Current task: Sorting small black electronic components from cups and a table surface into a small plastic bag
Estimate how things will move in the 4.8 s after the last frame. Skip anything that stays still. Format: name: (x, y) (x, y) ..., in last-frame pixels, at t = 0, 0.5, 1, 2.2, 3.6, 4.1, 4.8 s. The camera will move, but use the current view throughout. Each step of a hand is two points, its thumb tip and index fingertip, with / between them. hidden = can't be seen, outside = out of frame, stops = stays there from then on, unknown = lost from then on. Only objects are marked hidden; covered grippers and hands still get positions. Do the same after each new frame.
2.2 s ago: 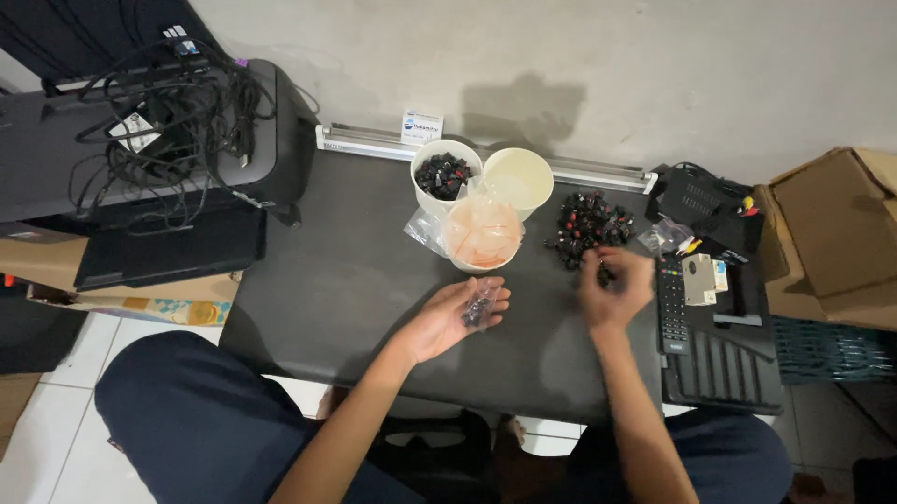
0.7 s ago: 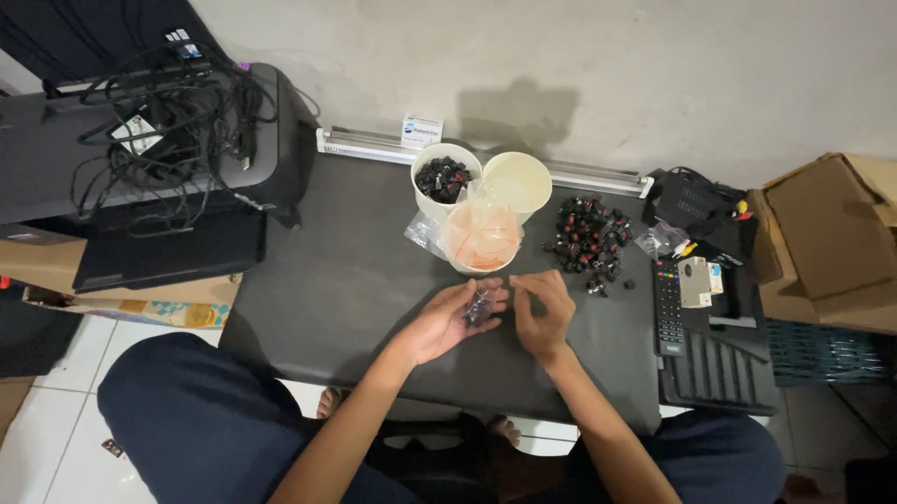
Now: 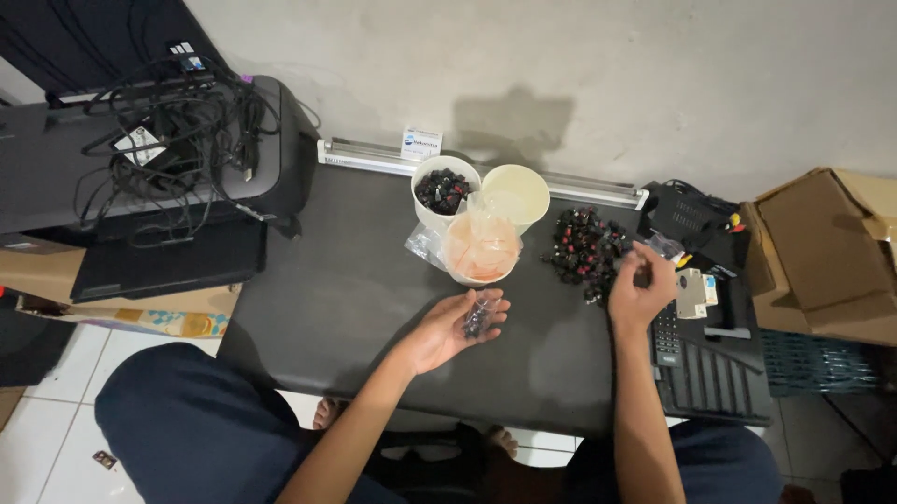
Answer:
right hand: (639, 256)/(634, 245) (599, 250)/(599, 242) (603, 245)/(602, 246) (582, 255)/(590, 258) (498, 292)/(495, 294) (503, 308)/(492, 301) (498, 291)/(497, 294)

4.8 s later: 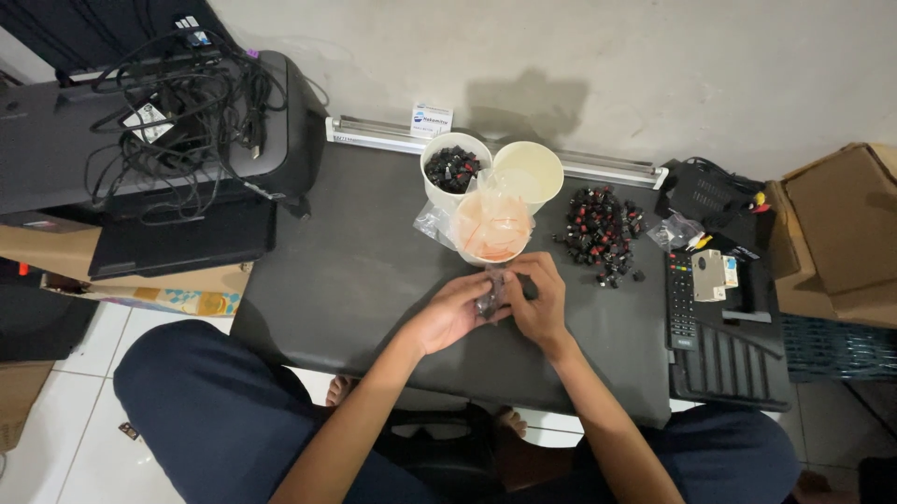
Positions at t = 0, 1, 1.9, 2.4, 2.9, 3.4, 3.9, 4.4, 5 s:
small clear plastic bag of black components: (491, 297) (497, 296) (501, 299) (475, 288) (472, 283) (472, 279) (477, 284) (484, 284) (484, 287)
small black electronic component: (502, 273) (500, 270) (504, 275) (502, 272) (516, 272) (528, 272) (540, 273) stops
left hand: (493, 277)/(513, 276) (500, 287)/(509, 281) (502, 288)/(509, 290) (468, 273)/(474, 274) (458, 267)/(475, 270) (481, 295)/(482, 260) (487, 301)/(484, 262) (477, 280)/(493, 267) (460, 263)/(498, 268)
right hand: (507, 271)/(506, 274) (517, 283)/(508, 268) (515, 277)/(506, 271) (508, 275)/(510, 267) (494, 281)/(489, 274) (491, 289)/(491, 279) (538, 279)/(545, 268) (515, 297)/(516, 291) (566, 274)/(563, 278)

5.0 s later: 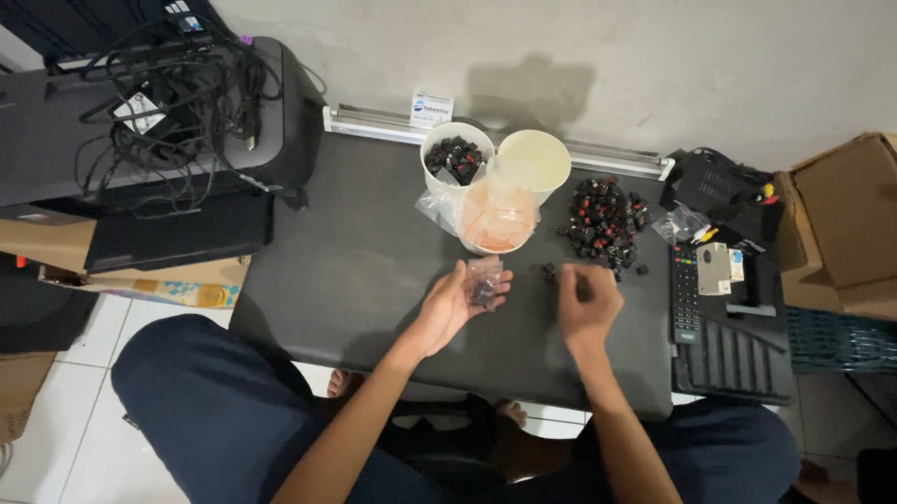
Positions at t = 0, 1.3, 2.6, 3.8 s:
small black electronic component: (549, 270) (509, 272) hidden hidden
left hand: (461, 258)/(500, 263) (486, 273)/(506, 269) (477, 269)/(501, 265) (485, 272)/(506, 272)
right hand: (569, 269)/(565, 273) (519, 268)/(509, 269) (538, 276)/(549, 278) (503, 283)/(502, 274)

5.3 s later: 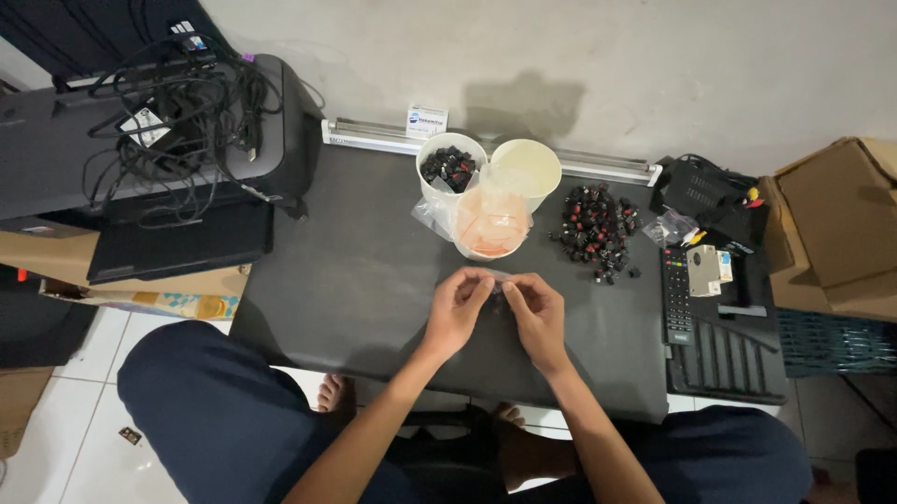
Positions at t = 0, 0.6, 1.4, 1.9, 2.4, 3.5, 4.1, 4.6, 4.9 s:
small clear plastic bag of black components: (498, 290) (495, 285) (445, 234) (444, 179) (434, 177) (340, 165) stops
empty small clear plastic bag: hidden hidden hidden hidden hidden (485, 230) (486, 239) (481, 241) (480, 250)
left hand: (492, 279)/(496, 277) (494, 284)/(496, 282) (436, 232)/(430, 209) (442, 208)/(445, 187) (433, 211)/(435, 188) (456, 274)/(458, 273) (465, 253)/(467, 240) (452, 240)/(459, 231) (452, 251)/(461, 239)
right hand: (504, 280)/(500, 281) (496, 283)/(492, 284) (463, 227)/(459, 226) (461, 168)/(463, 155) (454, 187)/(451, 179) (478, 312)/(471, 308) (501, 312)/(494, 309) stops

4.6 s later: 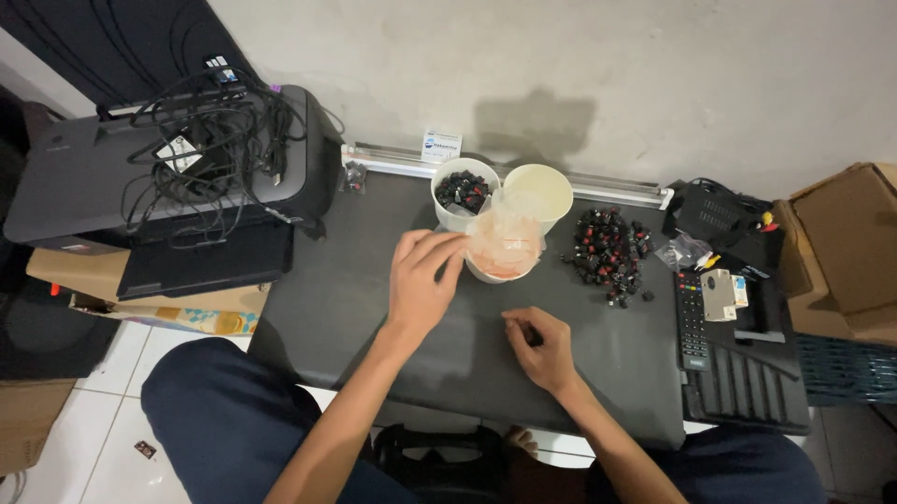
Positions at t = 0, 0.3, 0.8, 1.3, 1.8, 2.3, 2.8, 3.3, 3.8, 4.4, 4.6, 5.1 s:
empty small clear plastic bag: (489, 249) (488, 257) (504, 305) (504, 305) (507, 322) (507, 319) (497, 310) stops
left hand: (462, 248)/(468, 239) (461, 257)/(470, 247) (489, 303)/(498, 295) (495, 315)/(502, 285) (499, 304)/(498, 292) (492, 289)/(532, 304) (488, 282)/(518, 288) (494, 279)/(515, 285) (489, 278)/(513, 284) stops
right hand: (511, 319)/(504, 316) (514, 320)/(507, 316) (510, 328)/(508, 326) (513, 322)/(512, 326) (524, 312)/(518, 314) (524, 308)/(517, 312) (534, 302)/(525, 314) (527, 306)/(519, 326) (563, 318)/(563, 323) (624, 300)/(623, 301) (627, 301)/(626, 300) (617, 300)/(618, 304)

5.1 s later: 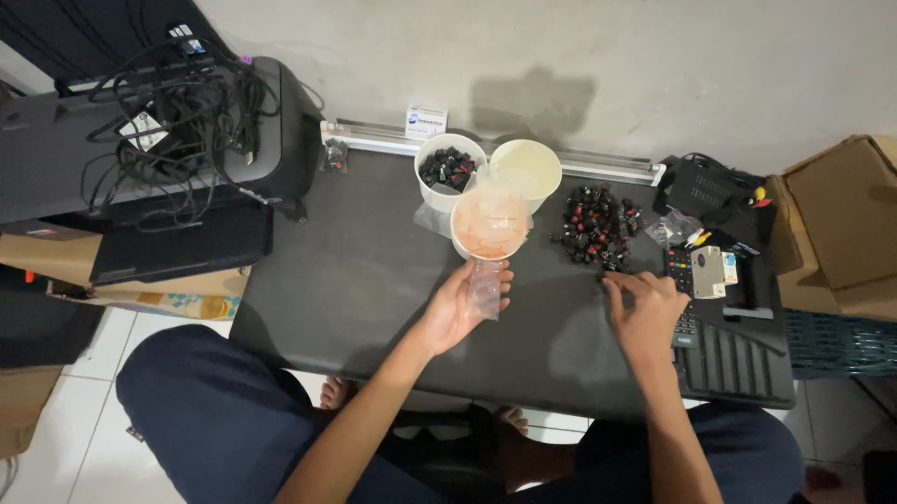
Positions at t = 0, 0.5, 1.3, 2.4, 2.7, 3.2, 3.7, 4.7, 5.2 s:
small black electronic component: (603, 280) (544, 275) (532, 276) stops
small black electronic component: hidden hidden hidden (592, 274) (582, 287) (538, 289) stops
right hand: (606, 280)/(607, 283) (550, 278)/(552, 277) (602, 267)/(596, 264) (596, 280)/(597, 276) (584, 295)/(586, 288) (541, 297)/(544, 288) (537, 294)/(543, 286) (585, 274)/(591, 268) (577, 285)/(581, 275)

